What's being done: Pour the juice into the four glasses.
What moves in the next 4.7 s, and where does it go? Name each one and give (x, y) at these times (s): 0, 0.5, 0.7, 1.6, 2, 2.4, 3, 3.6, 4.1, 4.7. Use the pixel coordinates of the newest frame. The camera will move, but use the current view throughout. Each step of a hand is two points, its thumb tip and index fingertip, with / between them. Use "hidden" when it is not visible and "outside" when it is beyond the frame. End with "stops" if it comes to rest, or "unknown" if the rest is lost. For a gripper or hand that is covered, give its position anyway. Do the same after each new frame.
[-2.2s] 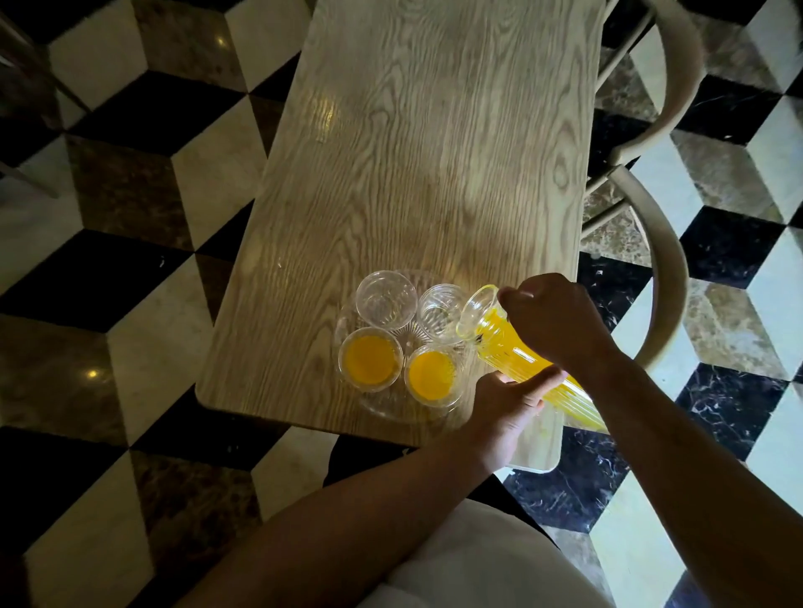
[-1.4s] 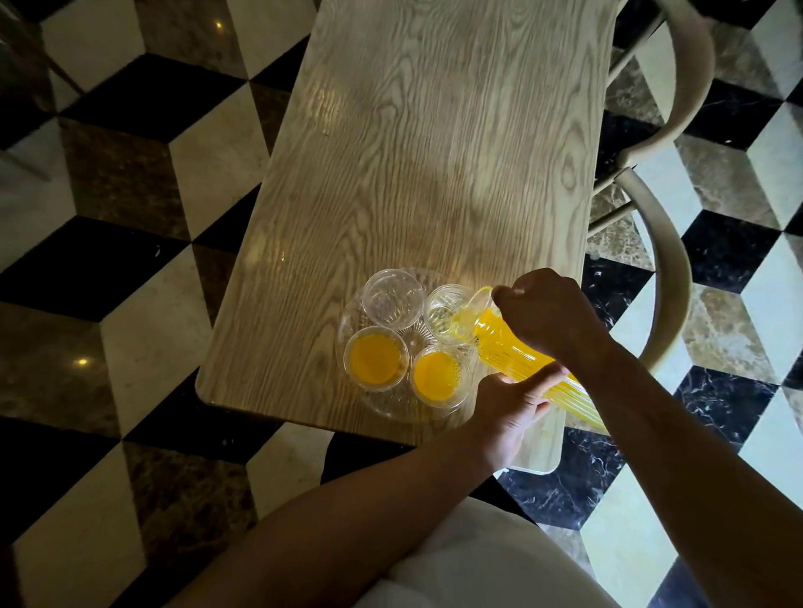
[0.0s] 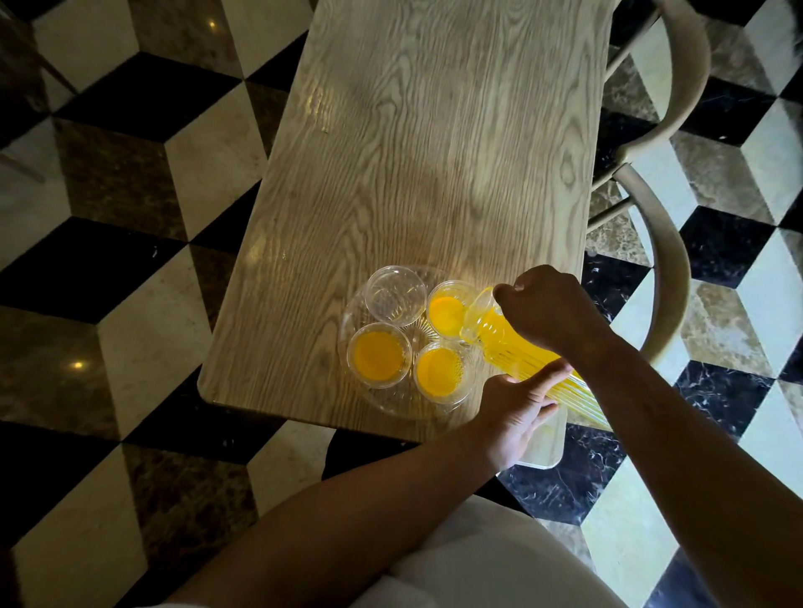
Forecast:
ribbed glass pitcher: (532, 356) (531, 356) (532, 356) (535, 350) (531, 336) (504, 326) (482, 325) (473, 324) stops
left hand: (587, 364)/(562, 383) (587, 362)/(571, 382) (595, 371)/(571, 385) (582, 358)/(537, 379) (577, 341)/(537, 364) (546, 333)/(498, 363) (523, 328)/(492, 361) (514, 323)/(503, 355) (507, 318)/(499, 349) (506, 318)/(498, 348)
right hand: (503, 283)/(518, 308) (501, 285)/(517, 310) (503, 285)/(516, 307) (514, 273)/(516, 298) (503, 257)/(507, 285) (469, 254)/(479, 282) (437, 254)/(452, 282) (426, 252)/(446, 277) (423, 252)/(441, 268) (418, 249)/(440, 262)

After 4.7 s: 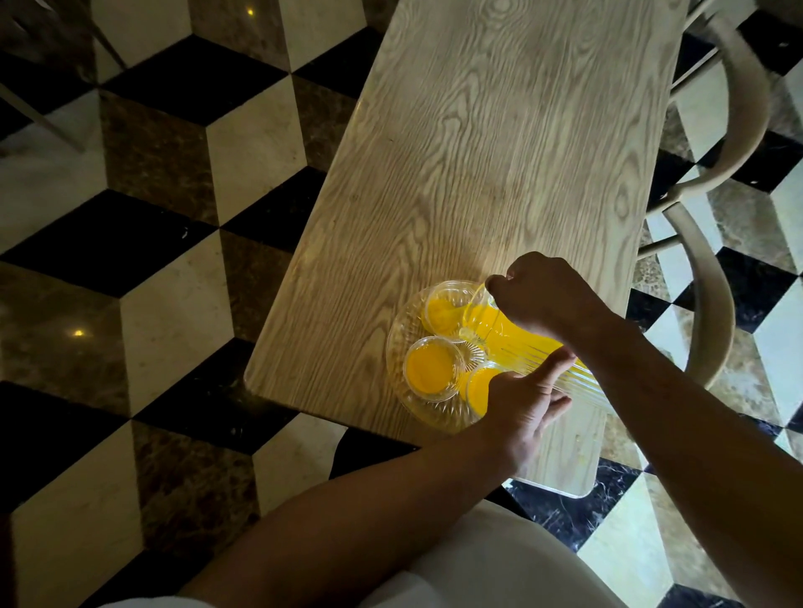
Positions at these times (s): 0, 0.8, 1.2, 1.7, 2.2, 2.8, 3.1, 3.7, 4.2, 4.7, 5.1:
ribbed glass pitcher: (542, 349) (555, 343) (558, 339) (556, 334) (559, 331) (555, 335) (543, 342) (579, 487) (370, 605) (132, 360) (67, 183)
left hand: (592, 353)/(560, 377) (593, 344)/(574, 369) (593, 342)/(577, 369) (585, 332)/(571, 359) (577, 331)/(568, 356) (585, 337)/(561, 366) (599, 361)/(554, 373) (596, 522)/(522, 499) outside/(307, 597) (113, 402)/(124, 365) (69, 227)/(90, 194)
right hand: (493, 270)/(509, 284) (484, 269)/(504, 287) (480, 271)/(500, 287) (469, 267)/(493, 284) (463, 267)/(483, 279) (479, 257)/(499, 275) (541, 257)/(536, 265) (667, 445)/(625, 478) outside (79, 306)/(94, 348) outside/(26, 164)

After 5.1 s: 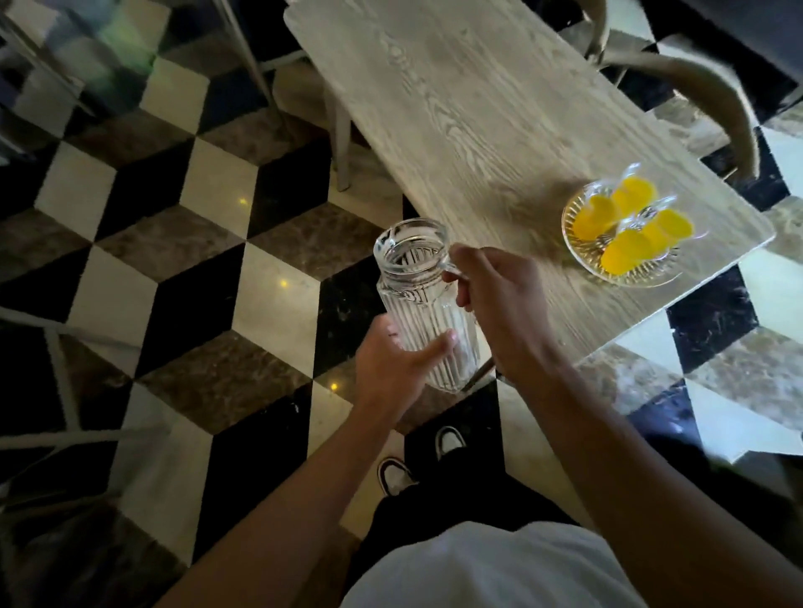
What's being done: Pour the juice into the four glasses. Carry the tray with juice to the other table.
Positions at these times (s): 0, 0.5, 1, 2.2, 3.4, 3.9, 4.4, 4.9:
ribbed glass pitcher: (427, 310) (456, 170) (532, 97) (582, 86) (575, 87) stops
left hand: (453, 330)/(412, 322) (462, 223)/(432, 189) (507, 167)/(506, 140) (540, 117)/(574, 96) (520, 117)/(554, 84) (501, 122)/(523, 87) (531, 164)/(547, 141) (551, 187)/(557, 186)
right hand: (457, 244)/(456, 285) (487, 129)/(469, 149) (561, 71)/(547, 78) (555, 74)/(562, 74) (556, 94)/(572, 102) (557, 173)/(581, 169) (596, 235)/(620, 231) (641, 278)/(656, 276)

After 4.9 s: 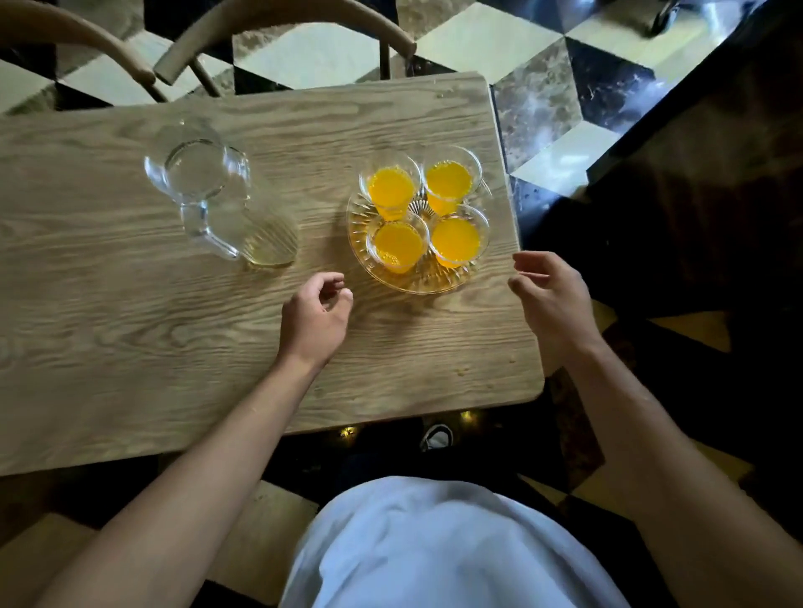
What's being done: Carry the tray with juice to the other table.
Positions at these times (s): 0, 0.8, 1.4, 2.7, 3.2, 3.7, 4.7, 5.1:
round clear glass tray: (419, 228) (419, 228) (422, 221) (421, 224) (430, 235) (436, 269) (421, 380) (374, 467)
clear drinking glass: (398, 243) (398, 243) (397, 245) (395, 248) (401, 262) (406, 294) (406, 436) (374, 540)
clear drinking glass: (390, 186) (390, 186) (389, 188) (387, 189) (396, 198) (401, 223) (366, 362) (305, 479)
clear drinking glass: (457, 239) (457, 239) (458, 242) (456, 244) (468, 259) (477, 293) (478, 400) (432, 480)
clear drinking glass: (449, 179) (449, 179) (450, 181) (449, 182) (460, 193) (472, 219) (436, 324) (365, 419)
left hand: (345, 293)/(345, 280) (345, 231)/(331, 224) (359, 221)/(357, 225) (351, 234)/(354, 229) (352, 242)/(356, 240) (355, 265)/(357, 263) (324, 430)/(340, 420) (296, 546)/(301, 541)
right hand: (512, 278)/(512, 258) (501, 210)/(503, 210) (483, 208)/(486, 216) (481, 211)/(488, 217) (494, 222)/(501, 228) (505, 252)/(511, 258) (481, 331)/(492, 336) (416, 395)/(426, 395)

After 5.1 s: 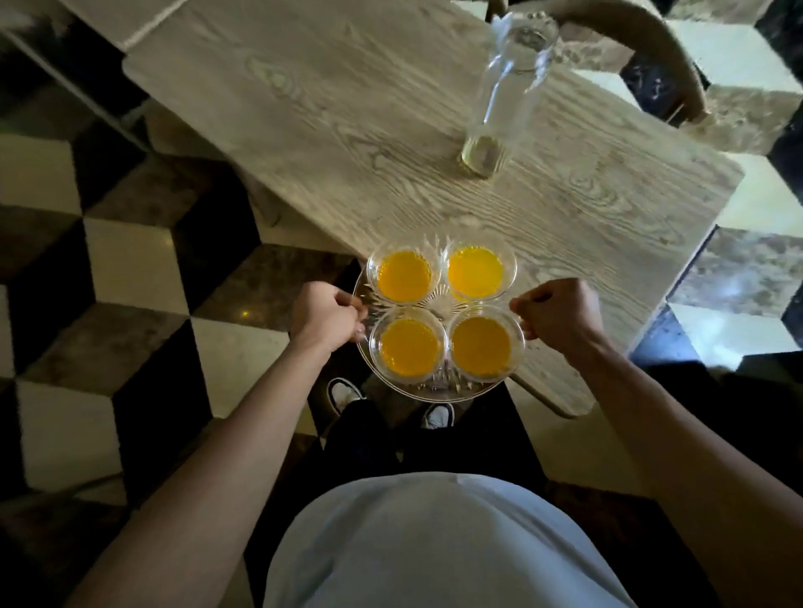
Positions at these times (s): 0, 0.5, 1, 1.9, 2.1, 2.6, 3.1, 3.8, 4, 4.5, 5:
round clear glass tray: (439, 318) (304, 326) (180, 316) (7, 294) outside outside outside outside outside outside outside
clear drinking glass: (409, 346) (282, 365) (165, 361) (3, 335) outside outside outside outside outside outside outside
clear drinking glass: (404, 273) (257, 296) (130, 299) outside outside outside outside outside outside outside outside
clear drinking glass: (483, 345) (350, 342) (225, 327) (49, 282) (13, 247) outside outside outside outside outside outside
clear drinking glass: (477, 270) (323, 272) (188, 265) outside outside outside outside outside outside outside outside
left hand: (346, 320)/(355, 316) (221, 352)/(223, 346) (98, 354)/(101, 352) outside outside outside outside outside outside outside outside
right hand: (509, 302)/(516, 309) (371, 292)/(373, 298) (235, 273)/(236, 281) (56, 239)/(56, 240) (17, 204)/(16, 204) outside outside outside outside outside outside

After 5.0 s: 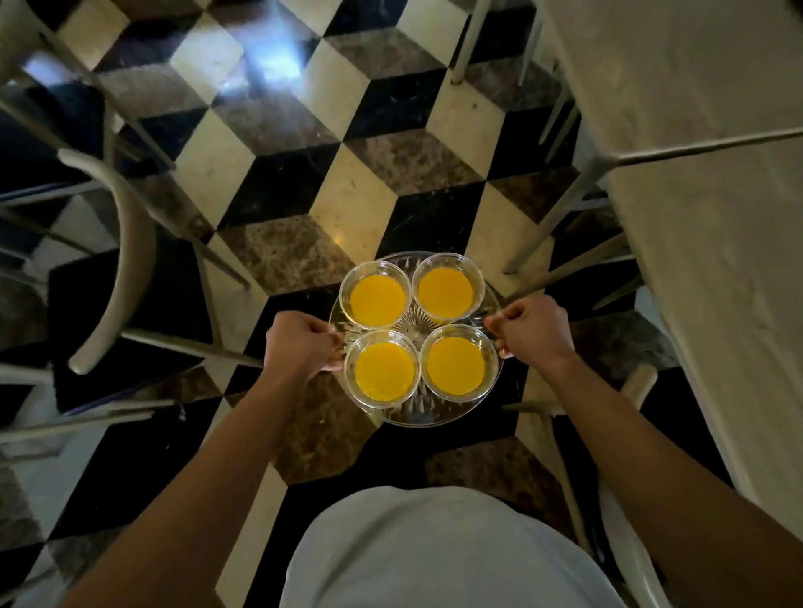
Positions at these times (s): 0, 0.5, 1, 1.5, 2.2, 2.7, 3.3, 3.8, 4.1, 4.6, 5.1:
round clear glass tray: (417, 338) (410, 215) (436, 126) (476, 37) outside outside outside outside outside outside outside
clear drinking glass: (383, 370) (380, 238) (406, 146) (449, 53) outside outside outside outside outside outside outside
clear drinking glass: (376, 298) (378, 178) (403, 91) (450, 4) outside outside outside outside outside outside outside
clear drinking glass: (457, 364) (445, 237) (465, 144) (504, 55) outside outside outside outside outside outside outside
clear drinking glass: (447, 290) (441, 174) (460, 88) (503, 4) outside outside outside outside outside outside outside
left hand: (336, 334)/(335, 336) (334, 217)/(337, 217) (366, 122)/(369, 123) (411, 39)/(412, 40) outside outside outside outside outside outside outside
right hand: (489, 315)/(492, 322) (477, 202)/(479, 208) (496, 106)/(497, 111) (533, 23)/(536, 29) outside outside outside outside outside outside outside

